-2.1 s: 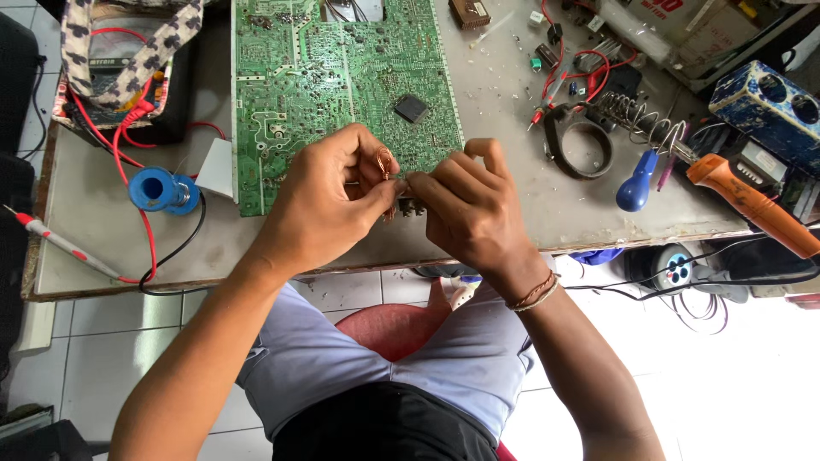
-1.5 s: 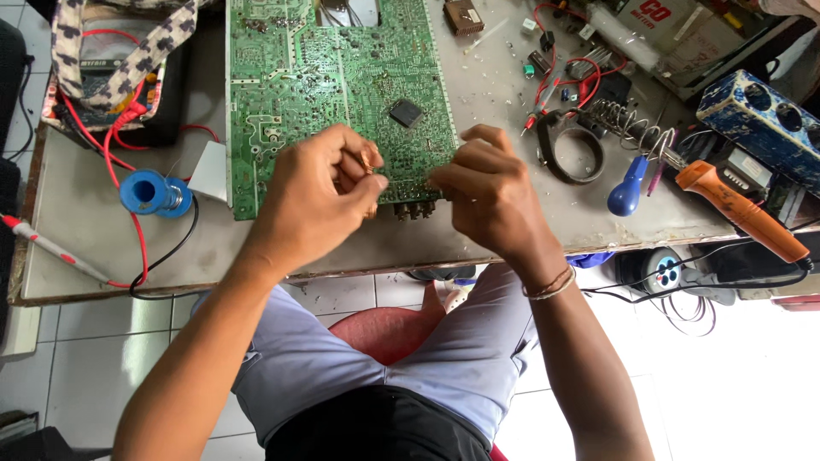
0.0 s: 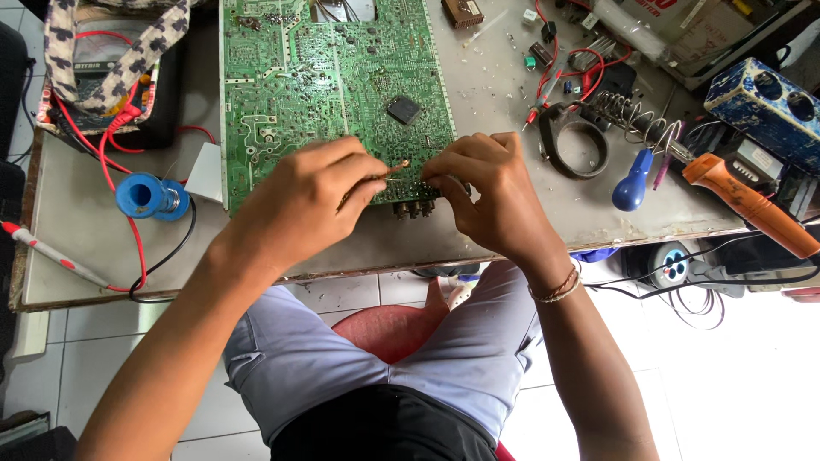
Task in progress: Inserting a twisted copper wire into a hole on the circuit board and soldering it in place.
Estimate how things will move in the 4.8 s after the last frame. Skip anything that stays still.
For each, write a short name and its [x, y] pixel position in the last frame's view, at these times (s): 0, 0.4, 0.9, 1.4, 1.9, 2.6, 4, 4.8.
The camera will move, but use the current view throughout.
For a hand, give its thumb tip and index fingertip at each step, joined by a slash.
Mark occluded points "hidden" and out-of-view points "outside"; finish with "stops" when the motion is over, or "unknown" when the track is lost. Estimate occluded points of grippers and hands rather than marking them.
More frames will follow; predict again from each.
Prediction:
left hand: [381, 186]/[384, 181] [379, 181]/[381, 183] [380, 187]/[373, 194] [373, 197]/[373, 206] [371, 199]/[375, 213] [376, 201]/[388, 206] [385, 208]/[391, 194] [391, 221]/[390, 194]
right hand: [432, 181]/[425, 185] [428, 185]/[430, 188] [429, 186]/[435, 189] [431, 182]/[435, 185] [437, 175]/[436, 187] [445, 200]/[424, 191] [434, 222]/[407, 191] [428, 223]/[404, 193]

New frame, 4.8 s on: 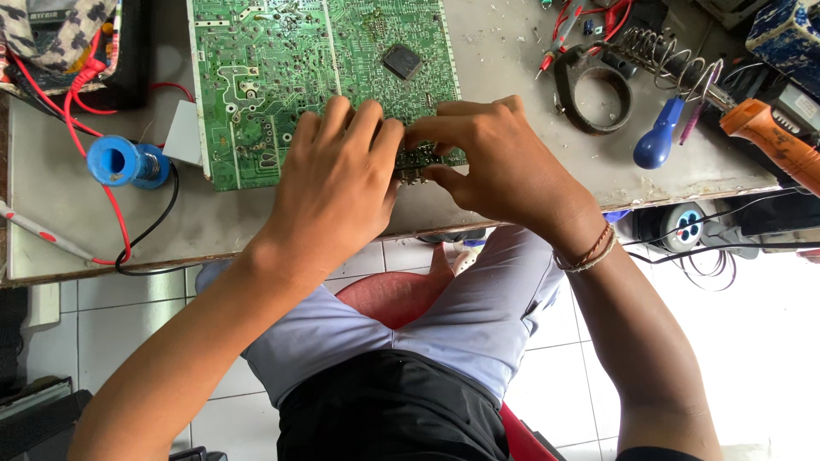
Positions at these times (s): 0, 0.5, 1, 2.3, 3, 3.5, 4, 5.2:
left hand: [389, 183]/[386, 151] [393, 185]/[387, 148] [396, 185]/[387, 149] [393, 187]/[391, 148] [394, 190]/[392, 156] [406, 192]/[400, 151] [421, 191]/[404, 157] [423, 183]/[419, 159]
right hand: [429, 184]/[402, 150] [430, 184]/[405, 154] [428, 182]/[402, 154] [427, 184]/[408, 155] [425, 185]/[418, 166] [428, 183]/[433, 159] stops

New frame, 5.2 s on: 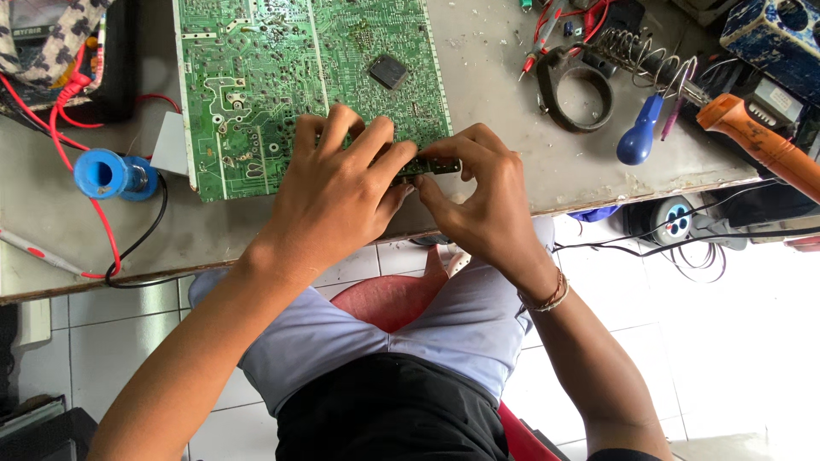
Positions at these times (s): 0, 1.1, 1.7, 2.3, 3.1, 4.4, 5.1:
grey multimeter probe with red tip and lead: [545, 36] [545, 36] [545, 36] [545, 36] [509, 30] [489, 88] [488, 96]
left hand: [407, 186]/[402, 162] [395, 182]/[402, 153] [391, 182]/[399, 156] [414, 197]/[406, 153] [419, 203]/[403, 151] [406, 181]/[398, 151] [403, 181]/[401, 148]
right hand: [423, 189]/[418, 163] [420, 192]/[417, 166] [422, 190]/[419, 170] [484, 105]/[500, 70] [468, 77]/[488, 86] [435, 129]/[442, 138] [435, 132]/[441, 138]

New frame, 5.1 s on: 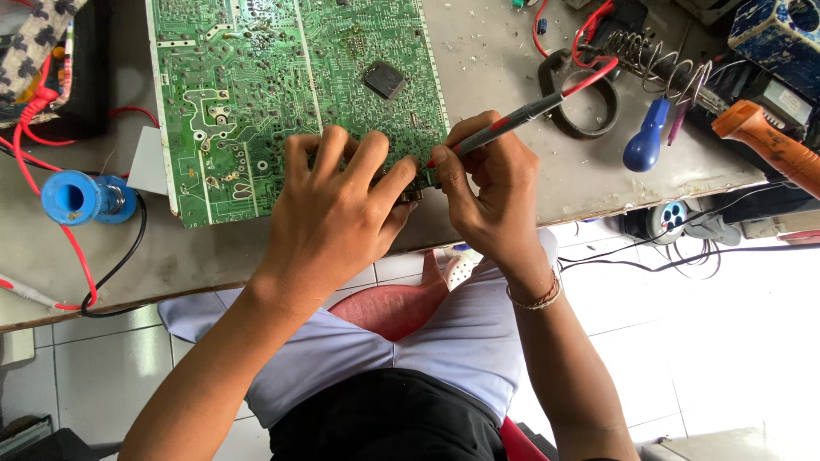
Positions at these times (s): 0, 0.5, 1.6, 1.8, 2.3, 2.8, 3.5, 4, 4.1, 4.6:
grey multimeter probe with red tip and lead: [505, 124] [505, 130] [512, 126] [511, 126] [511, 129] [509, 127] [464, 89] [460, 88] [463, 86] [484, 96]
right hand: [439, 153]/[446, 160] [439, 154]/[447, 156] [445, 150]/[452, 156] [443, 151]/[450, 156] [445, 150]/[450, 159] [444, 150]/[451, 156] [424, 123]/[447, 133] [423, 121]/[448, 135] [424, 123]/[447, 137] [434, 129]/[448, 140]

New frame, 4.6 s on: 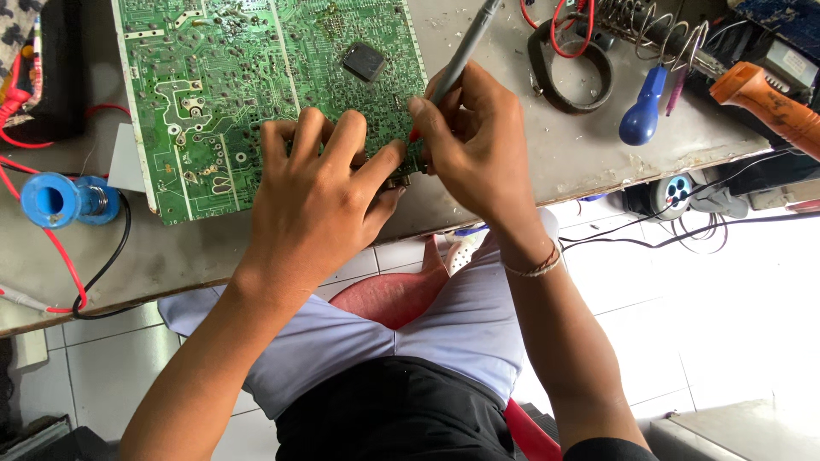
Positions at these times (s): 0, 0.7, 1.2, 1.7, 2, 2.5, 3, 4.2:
grey multimeter probe with red tip and lead: [456, 65] [481, 116] [484, 111] [479, 107] [480, 108] [476, 105] [509, 101] [474, 28]
left hand: [393, 188]/[390, 158] [397, 181]/[394, 157] [394, 191]/[387, 162] [394, 193]/[387, 163] [392, 190]/[384, 166] [394, 192]/[384, 166] [393, 190]/[379, 161] [345, 186]/[348, 161]
right hand: [416, 107]/[431, 118] [422, 142]/[432, 160] [422, 137]/[435, 150] [419, 132]/[433, 144] [419, 132]/[433, 142] [417, 130]/[429, 141] [439, 119]/[451, 137] [473, 59]/[480, 45]

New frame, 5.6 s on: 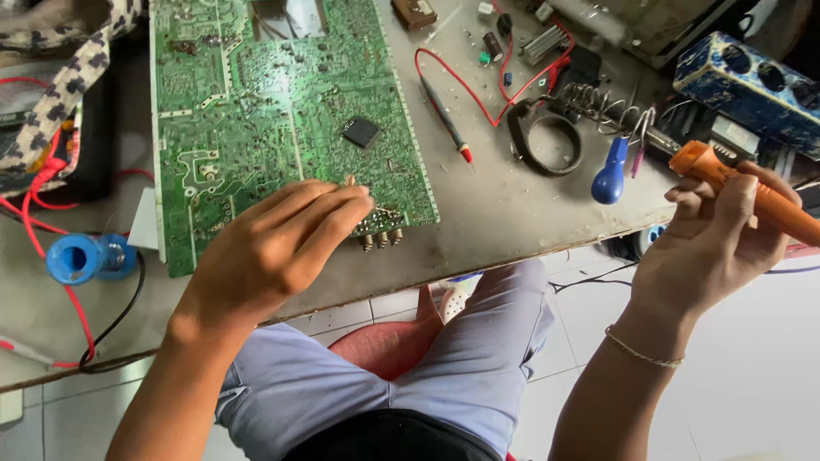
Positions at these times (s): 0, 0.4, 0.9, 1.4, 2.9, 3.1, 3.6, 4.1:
twisted copper wire: [351, 187] [345, 193] [346, 206] [349, 220] [354, 229] stops
orange-handled soldering iron: [697, 161] [789, 220] [616, 269] [547, 279] [508, 288] stops
left hand: [343, 210]/[366, 207] [338, 211]/[347, 216] [337, 211]/[347, 221] [341, 239]/[347, 243] [338, 233]/[349, 238] stops
right hand: [749, 181]/[748, 186] outside/[809, 225] [653, 314]/[668, 296] [574, 299]/[593, 295] [543, 320]/[549, 315] [544, 316]/[546, 311] [541, 321]/[549, 316] [544, 322]/[552, 319]

